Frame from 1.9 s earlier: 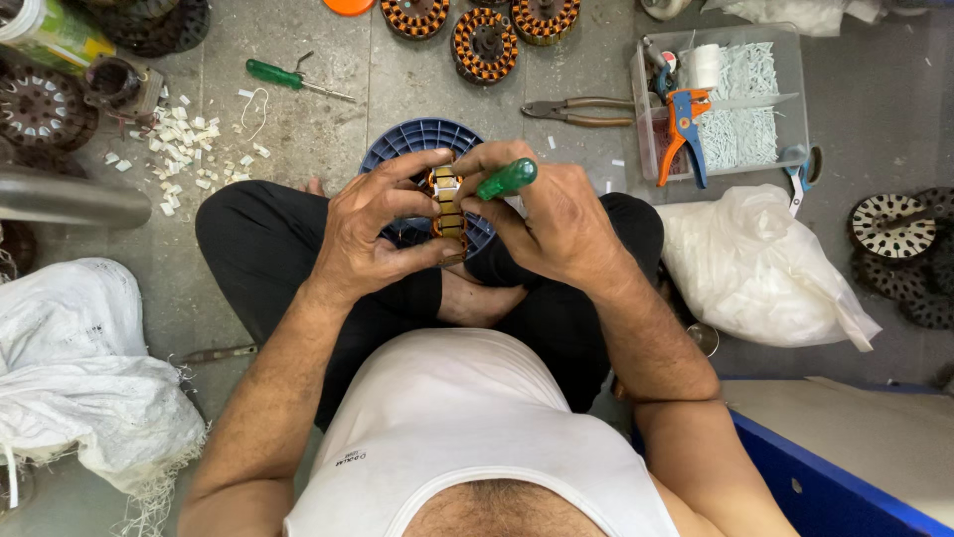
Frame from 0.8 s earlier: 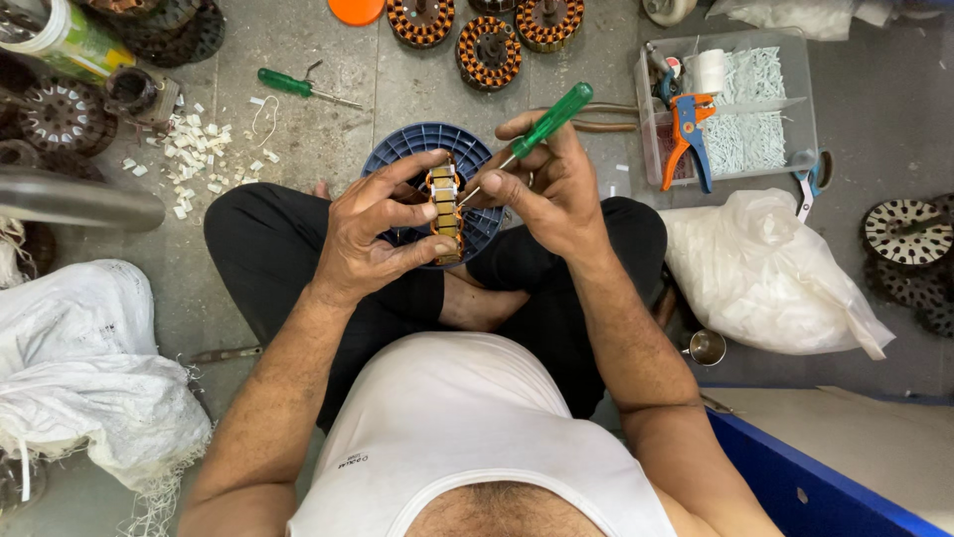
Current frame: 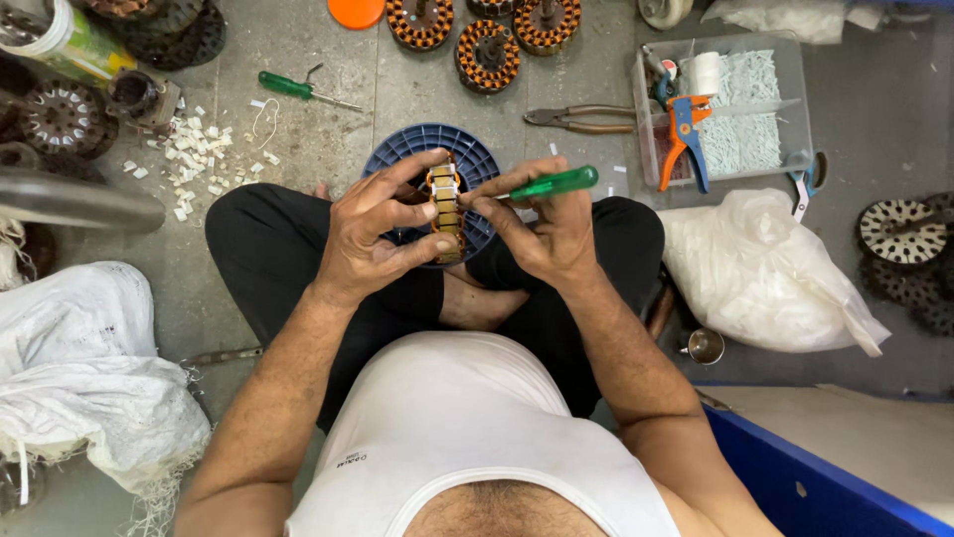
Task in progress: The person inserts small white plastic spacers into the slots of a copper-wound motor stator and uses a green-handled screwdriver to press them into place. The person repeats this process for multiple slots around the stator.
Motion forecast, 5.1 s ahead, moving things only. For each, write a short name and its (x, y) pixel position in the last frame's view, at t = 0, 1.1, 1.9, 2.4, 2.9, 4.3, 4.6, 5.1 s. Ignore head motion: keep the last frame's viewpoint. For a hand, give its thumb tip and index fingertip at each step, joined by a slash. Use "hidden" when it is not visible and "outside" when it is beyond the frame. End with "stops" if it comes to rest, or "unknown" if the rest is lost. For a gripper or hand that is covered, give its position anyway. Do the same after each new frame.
copper-wound motor stator with shaft: (444, 210) (442, 192) (457, 198) (457, 198) (457, 198) (479, 212) stops
green-handled screwdriver: (534, 188) hidden (609, 152) stops
small white plastic spacer: hidden hidden (501, 315) (480, 318) hidden (501, 214) stops
left hand: (455, 248)/(435, 214) (445, 251)/(417, 179) (489, 320)/(493, 308) (471, 326)/(467, 313) (475, 334)/(463, 326) (463, 221)/(472, 161) (467, 223)/(482, 161) (465, 228)/(482, 168)
right hand: (482, 201)/(499, 180) (558, 161)/(559, 157) (506, 321)/(513, 315) (494, 325)/(494, 304) (498, 327)/(494, 320) (509, 227)/(513, 212) stops

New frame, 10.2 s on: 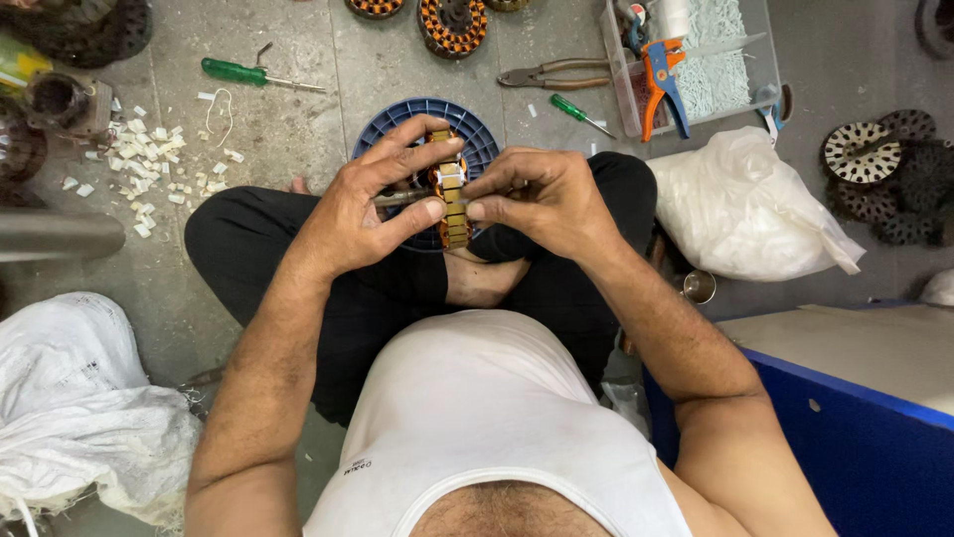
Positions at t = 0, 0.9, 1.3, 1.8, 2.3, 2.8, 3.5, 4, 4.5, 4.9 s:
copper-wound motor stator with shaft: (450, 191) (447, 192) (445, 194) (444, 197) (438, 193) (411, 198) (405, 201) (417, 199) stops
green-handled screwdriver: (580, 115) (580, 115) (580, 115) (580, 115) (580, 115) (571, 117) (584, 103) (607, 153) (516, 217) (499, 222)
small white plastic spacer: (465, 201) (462, 201) (459, 204) (455, 205) (452, 196) (415, 207) (405, 197) (417, 186) stops
left hand: (441, 214)/(454, 149) (435, 220)/(446, 152) (438, 226)/(448, 152) (431, 224)/(448, 152) (427, 211)/(438, 149) (419, 279)/(399, 146) (424, 266)/(386, 139) (413, 231)/(400, 132) (410, 228)/(411, 147) (408, 227)/(412, 151)
right hand: (475, 210)/(471, 193) (476, 207)/(473, 193) (472, 205)/(471, 198) (466, 201)/(472, 187) (463, 192)/(465, 178) (578, 141)/(587, 117) (594, 129)/(594, 107) (565, 170)/(604, 141) (465, 222)/(507, 193) (453, 218)/(493, 198)

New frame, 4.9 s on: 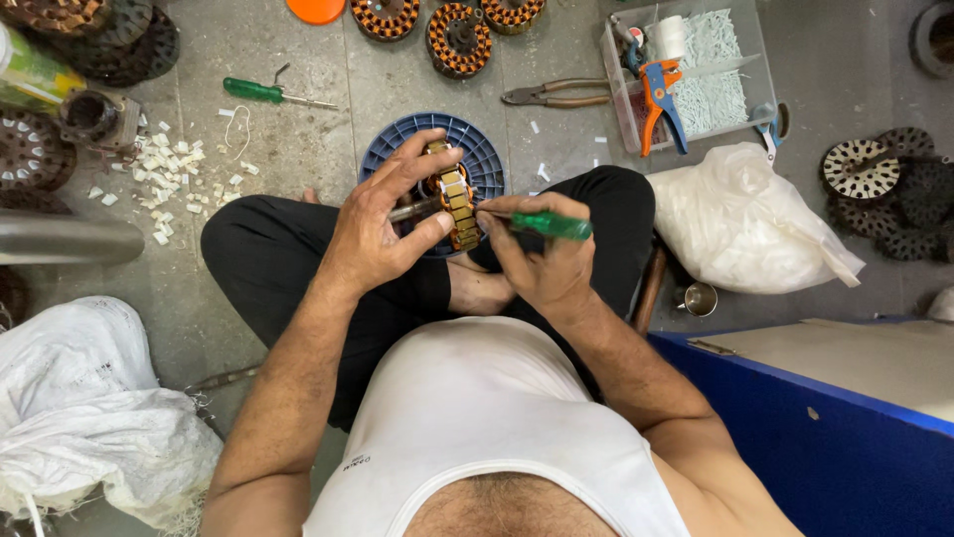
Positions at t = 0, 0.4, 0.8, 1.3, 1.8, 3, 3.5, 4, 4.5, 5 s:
copper-wound motor stator with shaft: (455, 200) (449, 201) (447, 201) (439, 200) (435, 198) (426, 203) (426, 203) (429, 197) (436, 188) (445, 187)
green-handled screwdriver: (534, 222) (550, 197) (547, 227) (546, 221) (504, 179) (491, 145) (493, 139) (521, 147) (571, 113) (567, 122)
small white plastic spacer: (456, 192) (450, 193) (444, 194) (441, 194) (437, 197) (425, 195) (426, 195) (429, 188) (432, 197) (439, 193)
left hand: (447, 225)/(454, 154) (438, 225)/(449, 159) (431, 230)/(443, 163) (444, 239)/(429, 155) (451, 250)/(420, 212) (439, 247)/(416, 224) (439, 247)/(414, 222) (438, 238)/(416, 209) (436, 260)/(408, 205) (425, 269)/(389, 198)
right hand: (489, 218)/(531, 198) (498, 213)/(541, 187) (490, 223)/(536, 208) (495, 219)/(540, 199) (469, 199)/(500, 152) (461, 181)/(484, 125) (463, 176)/(485, 119) (481, 180)/(514, 136) (587, 140)/(586, 109) (530, 119)/(531, 119)

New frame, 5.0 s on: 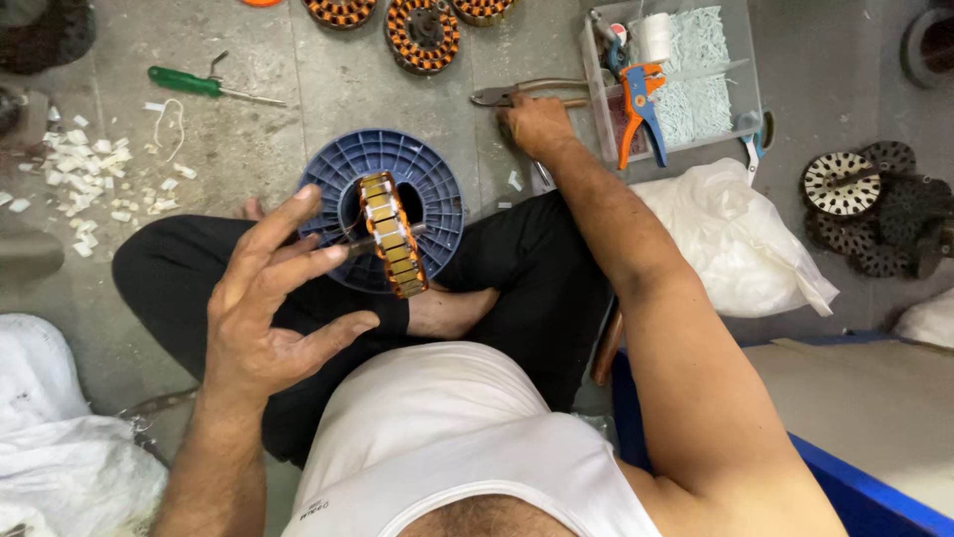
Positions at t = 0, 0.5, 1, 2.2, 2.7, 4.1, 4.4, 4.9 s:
copper-wound motor stator with shaft: (392, 234) (392, 234) (392, 234) (427, 251) (429, 242) (423, 242) stops
green-handled screwdriver: (539, 133) (527, 150) stops
small white plastic spacer: (511, 138) (517, 139) (469, 352) (464, 248) (458, 237) (450, 237) stops
left hand: (382, 319)/(336, 248) (361, 317)/(337, 292) (459, 359)/(463, 347) (421, 252)/(411, 188) (428, 256)/(425, 189) stops
right hand: (508, 123)/(510, 122) (519, 148)/(533, 136) (483, 355)/(482, 344) (477, 264)/(475, 243) (469, 251)/(470, 236) (460, 250)/(461, 232) (459, 251)/(462, 234) (455, 242)/(458, 233)

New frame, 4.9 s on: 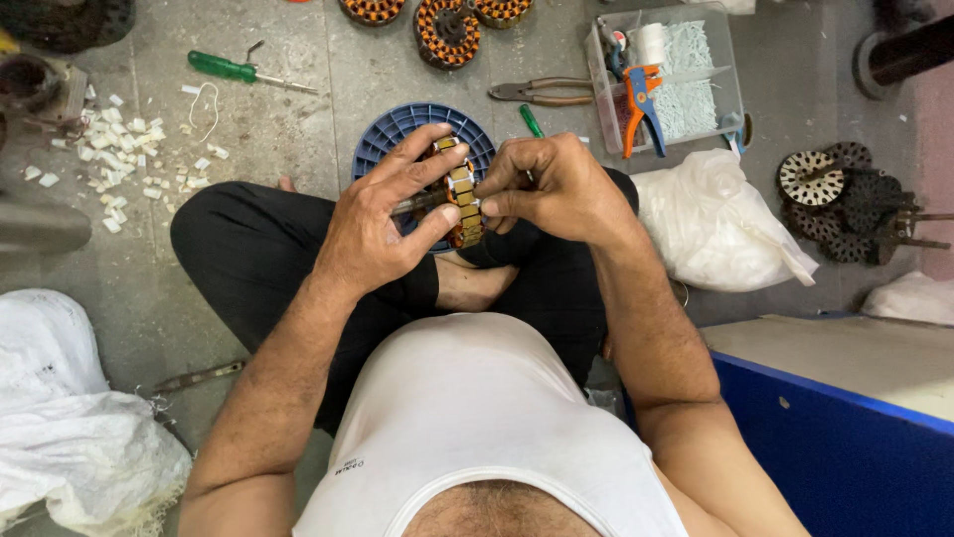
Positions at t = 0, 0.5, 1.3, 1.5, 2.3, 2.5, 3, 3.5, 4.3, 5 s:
copper-wound motor stator with shaft: (461, 194) (450, 192) (452, 194) (451, 193) (447, 189) (444, 190) (442, 193) (434, 198) (427, 191) (426, 186)
green-handled screwdriver: (534, 127) (534, 127) (534, 127) (534, 127) (534, 127) (534, 127) (534, 127) (534, 127) (579, 99) (500, 123)
small white plastic spacer: (477, 201) (468, 201) (469, 206) (466, 206) (464, 204) (462, 206) (459, 210) (448, 212) (417, 195) (421, 177)
left hand: (455, 217)/(461, 154) (439, 217)/(450, 154) (434, 223)/(453, 153) (434, 223)/(453, 153) (446, 243)/(449, 153) (451, 248)/(448, 150) (447, 251)/(451, 161) (435, 250)/(440, 163) (414, 234)/(412, 142) (437, 189)/(407, 159)
right hand: (482, 205)/(486, 196) (479, 208)/(477, 193) (479, 216)/(478, 201) (473, 214)/(477, 205) (476, 209)/(475, 197) (475, 209)/(475, 197) (469, 213)/(468, 203) (532, 138)/(532, 127) (568, 126)/(578, 113) (470, 148)/(500, 101)

